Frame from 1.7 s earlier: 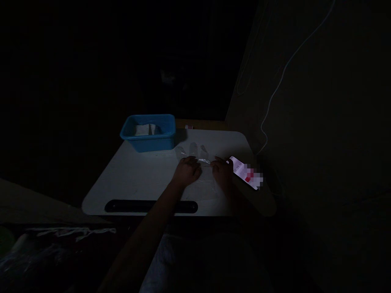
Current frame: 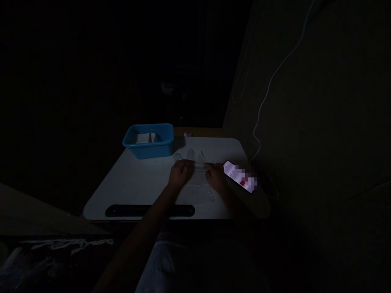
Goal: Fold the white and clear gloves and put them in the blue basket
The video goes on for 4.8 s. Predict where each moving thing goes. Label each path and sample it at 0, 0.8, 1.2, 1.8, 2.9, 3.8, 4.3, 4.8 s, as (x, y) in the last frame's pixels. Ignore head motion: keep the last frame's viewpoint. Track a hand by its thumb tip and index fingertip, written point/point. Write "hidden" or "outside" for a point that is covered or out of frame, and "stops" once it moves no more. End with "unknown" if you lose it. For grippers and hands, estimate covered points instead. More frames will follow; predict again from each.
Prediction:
clear plastic glove: (197, 176) (191, 177) (192, 182) (198, 182) (195, 184) (196, 182) (195, 181) (190, 182)
left hand: (187, 163)/(192, 161) (181, 221)/(188, 204) (180, 217)/(188, 211) (183, 178)/(183, 180) (184, 189)/(179, 176) (180, 188)/(181, 177) (194, 196)/(193, 183) (192, 201)/(186, 184)
right hand: (207, 172)/(201, 164) (208, 174)/(200, 167) (207, 185)/(196, 178) (207, 176)/(199, 175) (205, 178)/(202, 177) (209, 185)/(206, 181) (213, 184)/(208, 178) (205, 193)/(201, 183)

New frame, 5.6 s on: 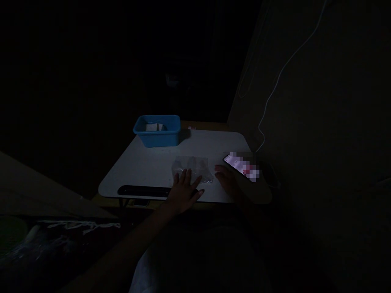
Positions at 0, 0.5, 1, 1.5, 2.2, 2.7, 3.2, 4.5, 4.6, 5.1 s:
right hand: (216, 174)/(211, 168) (210, 170)/(205, 166) (209, 171)/(206, 161) (213, 167)/(205, 170) (209, 164)/(207, 155) (207, 172)/(203, 164) (203, 179)/(201, 168) (204, 173)/(207, 163) (201, 170)/(203, 160) (192, 168)/(196, 159)

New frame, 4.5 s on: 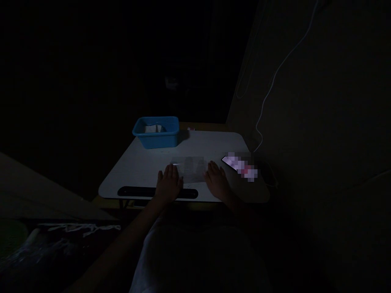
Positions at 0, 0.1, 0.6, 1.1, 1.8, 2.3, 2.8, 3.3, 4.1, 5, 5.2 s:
left hand: (180, 178)/(175, 167) (180, 177)/(175, 167) (180, 178)/(174, 167) (172, 172)/(163, 164) (181, 168)/(177, 160) (179, 168)/(174, 159) (178, 168)/(174, 159) (177, 167)/(170, 159) (189, 171)/(190, 163) (180, 169)/(177, 159) (180, 168)/(177, 159)
right hand: (203, 173)/(206, 164) (199, 170)/(201, 160) (191, 169)/(195, 159) unknown

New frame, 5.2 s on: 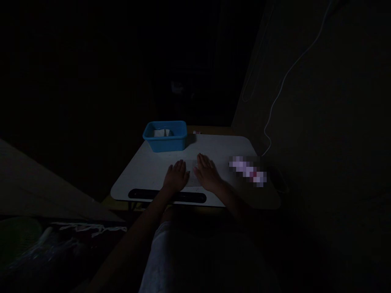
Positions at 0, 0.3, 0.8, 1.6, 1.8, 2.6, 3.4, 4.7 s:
right hand: (195, 169)/(198, 157) (194, 174)/(196, 165) (207, 169)/(211, 162) (200, 171)/(203, 162) unknown

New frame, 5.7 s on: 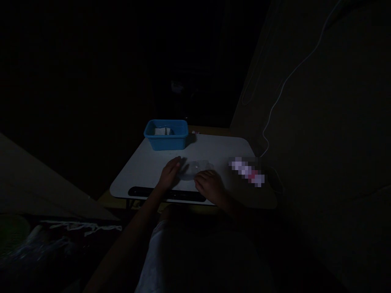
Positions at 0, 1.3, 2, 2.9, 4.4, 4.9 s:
clear plastic glove: (195, 170) (199, 165) (207, 171) (207, 169) (208, 175) (207, 175)
left hand: (178, 164)/(181, 158) (184, 155)/(184, 156) (196, 160)/(194, 162) (197, 161)/(195, 162) (194, 168)/(195, 170) (191, 166)/(195, 166)
right hand: (196, 182)/(194, 183) (203, 159)/(200, 161) (214, 165)/(213, 170) (217, 164)/(217, 167) (220, 166)/(217, 167) (222, 167)/(217, 166)

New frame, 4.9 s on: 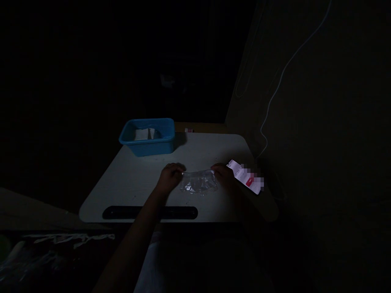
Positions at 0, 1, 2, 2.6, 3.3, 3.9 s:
clear plastic glove: (199, 181) (199, 181) (195, 181) (192, 181) (196, 179) (187, 177)
left hand: (181, 173)/(185, 173) (182, 170)/(185, 170) (180, 166)/(181, 167) (185, 171)/(187, 162) (190, 173)/(194, 162) (206, 179)/(204, 171)
right hand: (215, 171)/(210, 170) (213, 170)/(208, 168) (211, 173)/(206, 169) (199, 183)/(199, 168) (195, 191)/(203, 170) (197, 191)/(201, 170)

